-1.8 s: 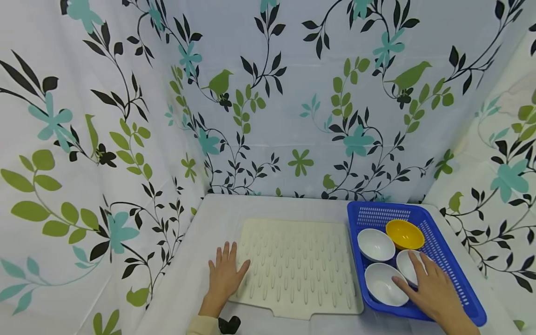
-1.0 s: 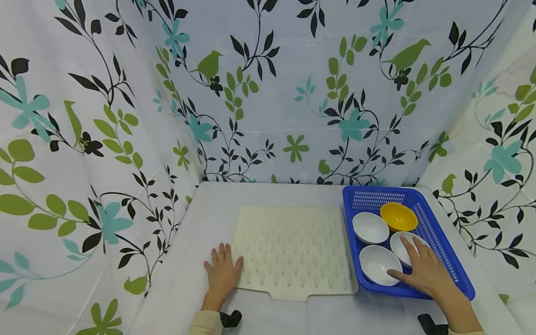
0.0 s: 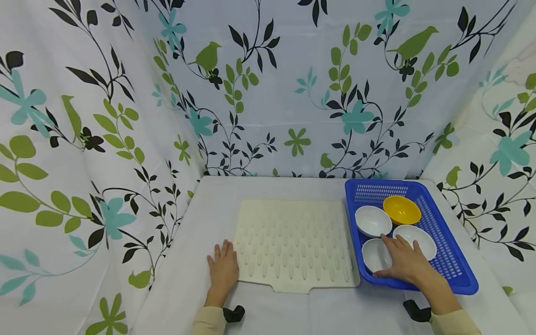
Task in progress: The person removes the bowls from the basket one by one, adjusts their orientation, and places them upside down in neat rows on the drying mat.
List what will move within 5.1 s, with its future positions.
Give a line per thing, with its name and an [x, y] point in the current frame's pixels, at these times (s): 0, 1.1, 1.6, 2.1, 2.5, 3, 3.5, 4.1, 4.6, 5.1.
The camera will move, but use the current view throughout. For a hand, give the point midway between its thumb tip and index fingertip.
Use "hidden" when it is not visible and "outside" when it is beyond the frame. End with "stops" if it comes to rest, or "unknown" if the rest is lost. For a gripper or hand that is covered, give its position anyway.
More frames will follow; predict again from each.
white bowl: [379, 256] [380, 248] [374, 237] [356, 232] [345, 235] [335, 239] [318, 242] [302, 248] [300, 248] [296, 245]
left hand: [229, 247] [226, 250] [226, 250] [227, 251] [226, 251] [228, 251] [254, 244] [284, 250] [287, 252] [282, 248]
right hand: [372, 255] [376, 245] [369, 232] [350, 230] [339, 232] [328, 238] [310, 240] [296, 244] [293, 246] [289, 245]

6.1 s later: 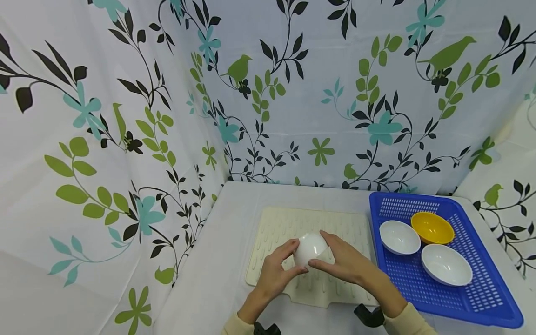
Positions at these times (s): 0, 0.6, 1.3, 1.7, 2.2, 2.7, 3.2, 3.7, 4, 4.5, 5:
white bowl: [312, 251] [298, 247] [285, 239] [281, 236] [278, 230] stops
left hand: [298, 255] [283, 249] [272, 241] [269, 237] [266, 232] stops
right hand: [310, 246] [297, 243] [286, 237] [282, 235] [280, 228] [281, 230] [285, 227] [303, 220] [313, 223] [332, 219] [372, 220]

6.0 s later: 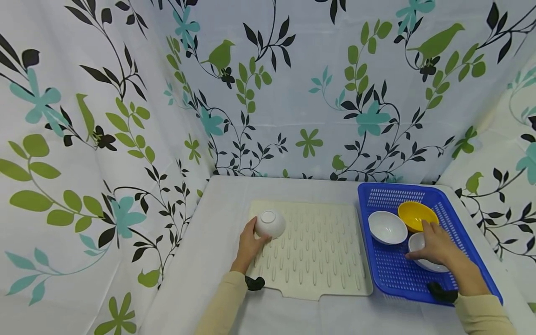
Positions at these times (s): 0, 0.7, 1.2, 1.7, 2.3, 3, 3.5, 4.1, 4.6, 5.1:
white bowl: [430, 252] [429, 252] [428, 252] [422, 246] [408, 226] [378, 221] [362, 223] [349, 226] [335, 232] [324, 238]
right hand: [410, 238] [417, 247] [418, 250] [416, 244] [400, 226] [373, 220] [356, 222] [342, 225] [328, 231] [318, 236]

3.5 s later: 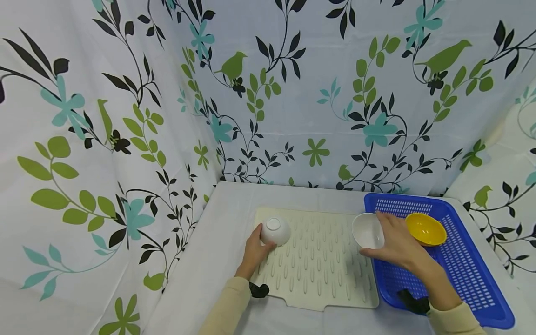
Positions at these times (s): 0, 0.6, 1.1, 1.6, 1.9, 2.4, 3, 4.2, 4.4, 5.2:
white bowl: [368, 232] [356, 234] [342, 240] [331, 246] [328, 247] [325, 248] [324, 247] [324, 248] [324, 246] [319, 244]
left hand: [264, 233] [272, 228] [309, 237] [317, 242] [315, 242] [311, 244] [307, 242] [311, 248] [309, 246] [304, 244]
right hand: [363, 231] [349, 234] [334, 239] [324, 243] [322, 244] [318, 246] [320, 236] [324, 241] [324, 240] [318, 242]

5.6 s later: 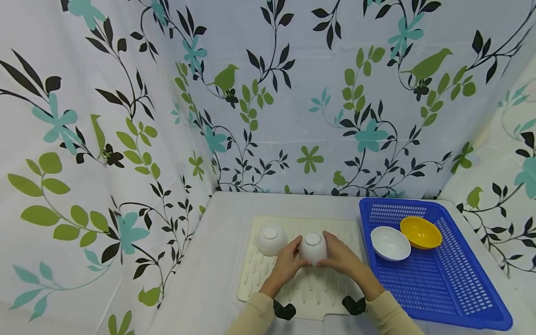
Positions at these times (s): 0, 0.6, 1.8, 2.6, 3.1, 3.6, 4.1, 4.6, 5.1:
right hand: [315, 247] [314, 241] [314, 243] [321, 240] [351, 231] [376, 228] [382, 238] stops

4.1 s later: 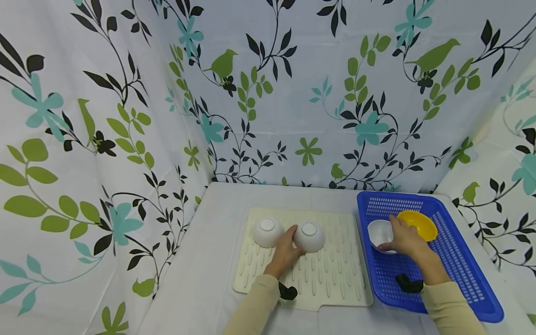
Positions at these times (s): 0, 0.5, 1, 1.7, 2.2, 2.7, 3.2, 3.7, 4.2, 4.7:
white bowl: [384, 235] [382, 235] [381, 235] [384, 238] [386, 235] [388, 233] [383, 226] [362, 230] [337, 240] [323, 248]
left hand: [296, 236] [296, 237] [296, 237] [296, 237] [296, 237] [296, 237] [296, 238] [295, 244] [301, 250] [306, 249]
right hand: [379, 232] [377, 236] [377, 235] [380, 237] [383, 234] [384, 231] [378, 224] [357, 228] [331, 238] [318, 245]

